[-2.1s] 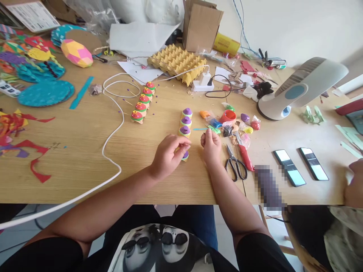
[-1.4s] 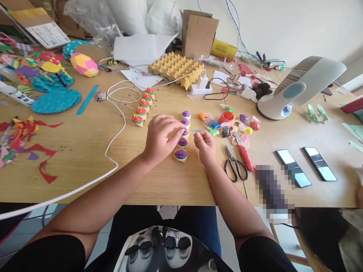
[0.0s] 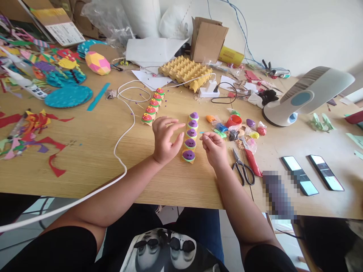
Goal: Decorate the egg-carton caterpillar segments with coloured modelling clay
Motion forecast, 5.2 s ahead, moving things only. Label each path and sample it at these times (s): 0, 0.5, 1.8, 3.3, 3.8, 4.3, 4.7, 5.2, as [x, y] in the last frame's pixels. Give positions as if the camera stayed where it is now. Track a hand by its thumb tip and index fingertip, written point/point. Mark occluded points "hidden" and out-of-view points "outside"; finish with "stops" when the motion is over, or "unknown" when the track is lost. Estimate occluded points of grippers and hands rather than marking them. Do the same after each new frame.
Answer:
left hand: [182, 133]/[183, 125] [185, 135]/[188, 131] [194, 145]/[193, 146] [194, 146]/[196, 134] [194, 147]/[196, 135] [194, 144]/[195, 139] [194, 143]/[193, 143] [192, 141]/[191, 141]
right hand: [205, 136]/[205, 138] [204, 135]/[199, 139] [196, 143]/[196, 147] [199, 140]/[199, 146] [200, 139]/[198, 143] [200, 138]/[197, 147] [197, 139]/[195, 147] [200, 138]/[199, 142]

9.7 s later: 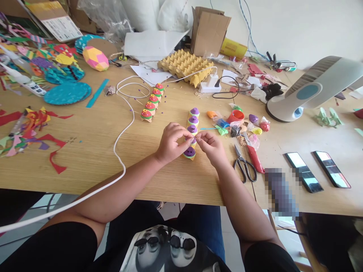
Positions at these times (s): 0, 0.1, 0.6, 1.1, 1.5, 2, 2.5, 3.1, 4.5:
left hand: [194, 138]/[192, 139] [194, 137]/[191, 139] [194, 139]/[193, 140] [190, 135]/[191, 136] [194, 139]/[194, 139] [196, 141]/[195, 140] [192, 135]/[191, 136] [194, 117]/[193, 119] [195, 120]/[194, 121]
right hand: [196, 138]/[196, 138] [196, 138]/[196, 139] [195, 140]/[196, 142] [201, 138]/[201, 140] [199, 139]/[199, 141] [195, 139]/[197, 143] [199, 135]/[199, 139] [206, 131]/[205, 133] [203, 132]/[202, 134]

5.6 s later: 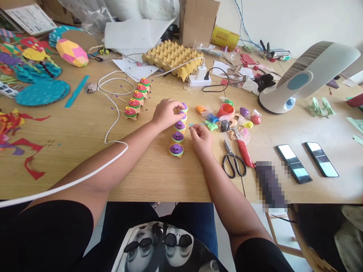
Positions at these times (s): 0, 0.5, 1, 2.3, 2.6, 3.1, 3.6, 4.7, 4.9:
left hand: [184, 115]/[184, 110] [173, 115]/[173, 114] [179, 138]/[181, 134] [170, 123]/[170, 125] stops
right hand: [190, 128]/[190, 131] [190, 128]/[189, 131] [177, 134]/[176, 139] [184, 116]/[182, 115] [185, 116]/[183, 115] [183, 116]/[182, 116] [184, 115]/[182, 116] [191, 103]/[194, 109] [197, 98]/[201, 105]

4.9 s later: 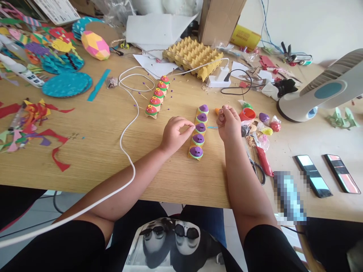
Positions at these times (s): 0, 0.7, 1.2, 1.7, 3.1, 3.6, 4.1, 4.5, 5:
small bag of purple modelling clay: [264, 118] [264, 118] [264, 118] [264, 118] [264, 118] [264, 118] [264, 118] [264, 116] [249, 125]
left hand: [193, 126]/[193, 128] [199, 132]/[199, 130] [197, 133]/[202, 129] [197, 133]/[200, 130] [188, 123]/[188, 125] [187, 128]/[188, 128] [188, 124]/[190, 123] stops
right hand: [222, 102]/[225, 109] [215, 125]/[207, 132] [213, 126]/[202, 135] [213, 127]/[200, 135] [233, 120]/[218, 118] [263, 124]/[258, 127] [283, 116]/[281, 115] [258, 117]/[263, 120] unknown

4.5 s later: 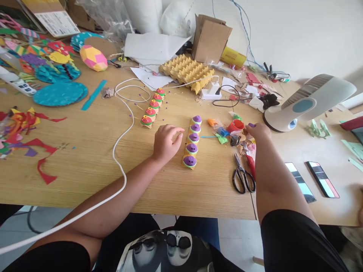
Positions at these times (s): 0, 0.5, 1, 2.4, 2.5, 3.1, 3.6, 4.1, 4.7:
small bag of purple modelling clay: [251, 126] [239, 134] [213, 152] [217, 156] [217, 156] [215, 158] [214, 158] [206, 151] [206, 151]
left hand: [180, 134]/[183, 131] [182, 134]/[185, 133] [196, 152]/[198, 152] [200, 156]/[201, 157] [200, 156]/[200, 158] [200, 157]/[199, 158] [201, 160]/[196, 160] [204, 165]/[201, 164] [203, 164]/[200, 165]

